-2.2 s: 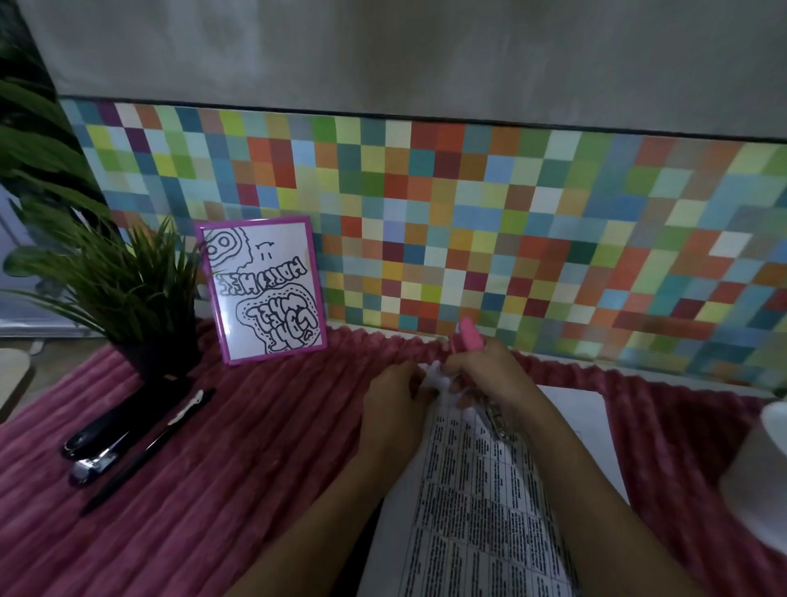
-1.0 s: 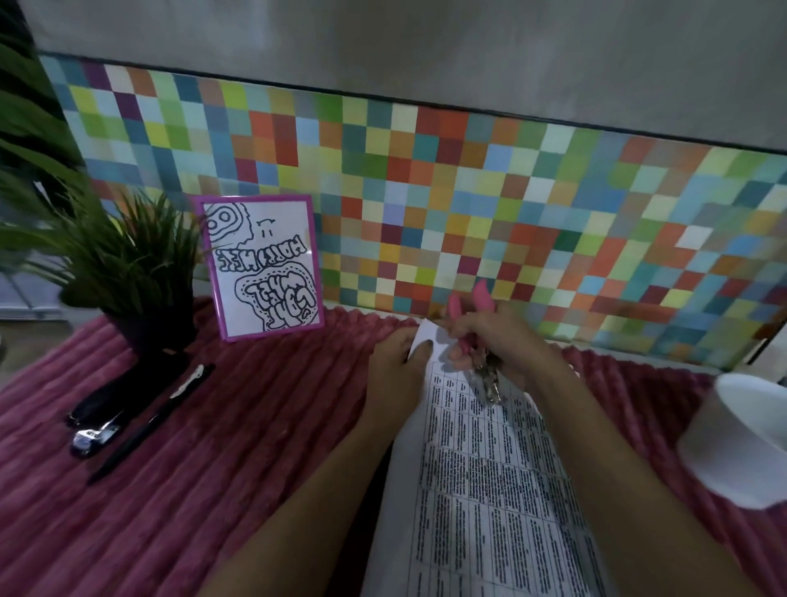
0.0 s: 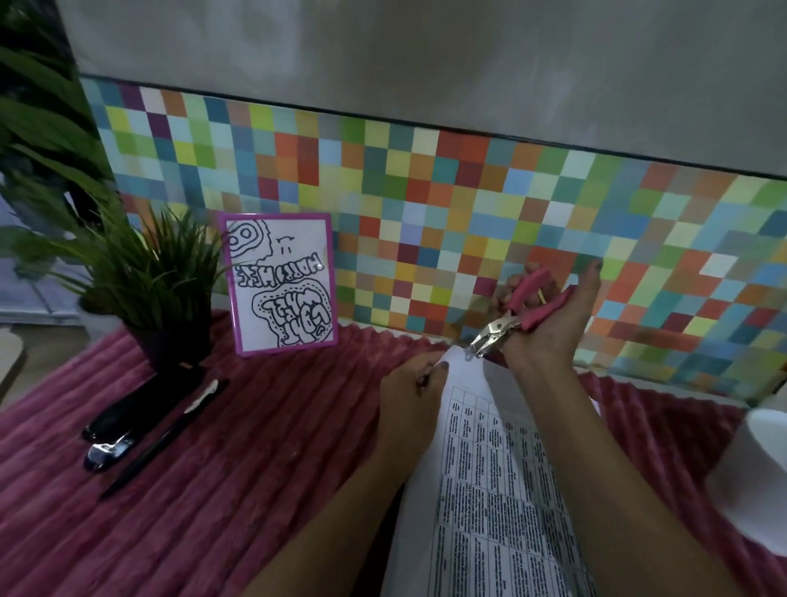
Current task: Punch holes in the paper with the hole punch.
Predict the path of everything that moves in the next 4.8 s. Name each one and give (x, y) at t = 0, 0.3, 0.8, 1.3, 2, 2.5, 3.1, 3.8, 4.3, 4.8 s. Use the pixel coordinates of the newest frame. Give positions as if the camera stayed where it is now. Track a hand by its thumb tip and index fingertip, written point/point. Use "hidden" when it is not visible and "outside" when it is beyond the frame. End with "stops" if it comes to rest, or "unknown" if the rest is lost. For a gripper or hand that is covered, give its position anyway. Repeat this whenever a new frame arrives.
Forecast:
pink-handled hole punch: (510, 318) (485, 301) (515, 296) (491, 312) (494, 320) (491, 325) (496, 334) (541, 340) (542, 344) (521, 350)
printed paper sheet: (486, 511) (485, 501) (489, 507) (485, 508) (485, 507) (483, 509) (485, 511) (495, 524) (493, 523) (508, 535)
left hand: (440, 361)/(425, 392) (440, 362)/(431, 390) (441, 363)/(449, 373) (443, 363)/(458, 368) (446, 364)/(449, 367) (450, 360)/(450, 369) (454, 366)/(448, 376) (448, 356)/(443, 373) (471, 360)/(462, 364) (484, 386)/(447, 416)
right hand: (582, 259)/(528, 267) (491, 266)/(507, 272) (524, 260)/(552, 253) (492, 274)/(501, 265) (512, 262)/(504, 272) (517, 264)/(506, 282) (502, 287)/(502, 291) (555, 286)/(545, 294) (570, 284)/(556, 304) (521, 295)/(511, 292)

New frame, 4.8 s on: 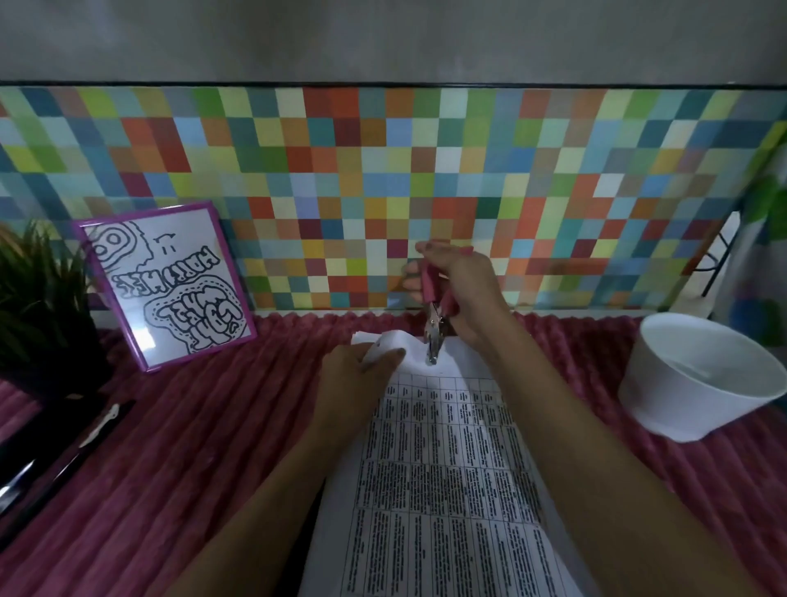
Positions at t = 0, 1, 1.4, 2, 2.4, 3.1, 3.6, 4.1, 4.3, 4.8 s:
pink-handled hole punch: (434, 305) (514, 302) (513, 302) (512, 307) (508, 303) (509, 300) (500, 298) (541, 258) (534, 290) (582, 324)
printed paper sheet: (440, 486) (433, 489) (435, 494) (434, 494) (440, 488) (444, 466) (440, 473) (437, 461) (436, 457) (436, 425)
left hand: (401, 349)/(371, 387) (393, 348)/(370, 385) (396, 350)/(364, 388) (395, 349)/(369, 386) (485, 332)/(482, 313) (486, 338)/(478, 338) (490, 328)/(481, 326) (472, 314)/(471, 316) (470, 299)/(463, 305) (364, 414)/(363, 408)
right hand: (423, 251)/(415, 250) (524, 239)/(511, 250) (522, 233)/(510, 255) (528, 234)/(517, 259) (521, 228)/(512, 246) (518, 241)/(515, 248) (507, 242)/(503, 231) (493, 276)/(493, 229) (497, 317)/(496, 314) (515, 289)/(515, 273)

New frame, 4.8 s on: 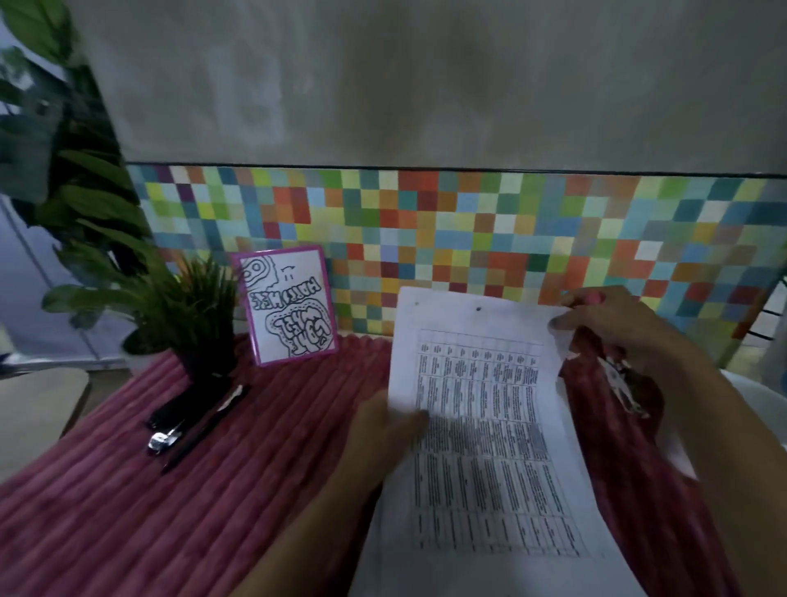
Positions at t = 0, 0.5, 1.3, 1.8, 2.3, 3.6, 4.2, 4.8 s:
pink-handled hole punch: (611, 363) (460, 344) (387, 356) (483, 343) (454, 367) (454, 352) stops
printed paper sheet: (480, 437) (300, 439) (294, 467) (277, 459) stops
printed paper sheet: hidden (484, 473) (484, 473) (484, 473) (469, 460) (468, 481) stops
left hand: (422, 416)/(421, 411) (249, 400)/(259, 395) (228, 424)/(223, 426) (394, 372)/(388, 366) (419, 378)/(425, 382) (418, 367)/(422, 372) stops
right hand: (554, 329)/(554, 316) (409, 335)/(414, 333) (382, 362)/(385, 369) (482, 359)/(484, 365) (438, 385)/(439, 370) (445, 354)/(442, 362) (440, 359)/(442, 367) (444, 364)/(439, 367)

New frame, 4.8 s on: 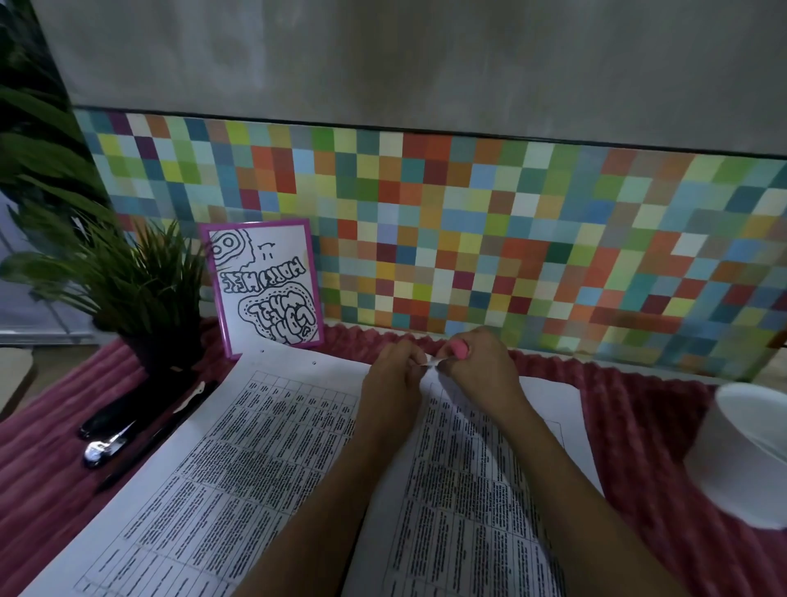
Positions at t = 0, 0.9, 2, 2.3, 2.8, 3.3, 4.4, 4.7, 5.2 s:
pink-handled hole punch: (459, 350) (455, 350) (497, 321) (473, 304) (462, 304) (465, 305) (479, 323) (520, 324) (517, 328)
printed paper sheet: (467, 492) (475, 497) (482, 501) (478, 495) (468, 502) (473, 501) (471, 508) (479, 511) (479, 510)
left hand: (409, 370)/(419, 376) (420, 359)/(418, 341) (430, 355)/(437, 378) (428, 354)/(437, 380) (431, 353)/(437, 382) (428, 354)/(436, 379) (427, 354)/(430, 354) (419, 354)/(422, 355) (420, 347)/(428, 365)
right hand: (445, 365)/(440, 369) (447, 352)/(445, 374) (499, 266)/(496, 267) (506, 247)/(489, 254) (481, 241)/(463, 254) (483, 239)/(464, 259) (481, 264)/(470, 275) (530, 270)/(518, 277) (543, 264)/(523, 277)

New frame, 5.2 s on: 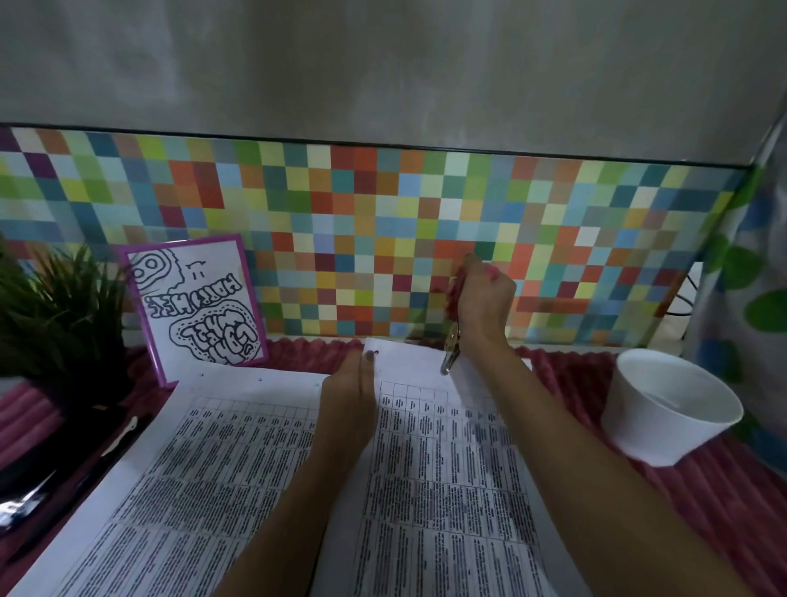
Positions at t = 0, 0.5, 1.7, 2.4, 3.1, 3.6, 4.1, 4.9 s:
pink-handled hole punch: (454, 322) (447, 328) (497, 334) (493, 331) (498, 335) (506, 339) (542, 350) (627, 302)
printed paper sheet: (437, 499) (456, 509) (459, 523) (459, 529) (458, 523) (468, 526) (461, 513) (482, 367)
left hand: (366, 351)/(375, 368) (432, 359)/(432, 348) (410, 364)/(410, 371) (471, 356)/(468, 359) (483, 364)/(480, 366) (483, 363)/(482, 366) (467, 339)/(469, 341) (348, 311)/(347, 302)
right hand: (470, 262)/(454, 276) (461, 252)/(449, 286) (503, 283)/(492, 285) (510, 278)/(491, 282) (514, 280)/(496, 290) (511, 281)/(504, 286) (498, 321)/(501, 283) (587, 223)/(586, 241)

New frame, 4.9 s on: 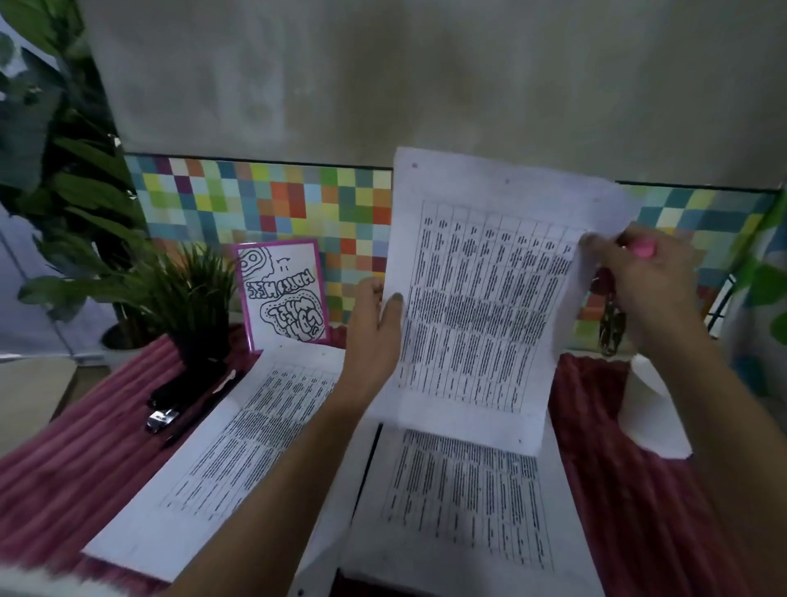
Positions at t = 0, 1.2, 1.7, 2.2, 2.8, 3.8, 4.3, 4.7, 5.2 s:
pink-handled hole punch: (617, 295) (492, 302) (382, 359) (410, 342) (445, 360) (447, 360) (456, 336) (459, 331) (443, 327)
printed paper sheet: (480, 308) (253, 343) (241, 455) (260, 445) (281, 398) stops
printed paper sheet: (467, 505) (467, 505) (467, 505) (467, 505) (455, 413) (443, 441) (438, 433) stops
left hand: (398, 295)/(398, 289) (201, 320)/(208, 303) (181, 457)/(153, 472) (190, 448)/(187, 451) (419, 366)/(403, 361) (408, 371)/(406, 358) (406, 354)/(411, 354) (412, 348)/(411, 355) (412, 341)/(422, 348)
right hand: (587, 233)/(585, 247) (432, 261)/(439, 267) (377, 368)/(389, 369) (403, 352)/(411, 334) (434, 366)/(440, 372) (434, 368)/(427, 355) (438, 341)/(443, 355) (439, 333)/(438, 342) (426, 331)/(415, 315)

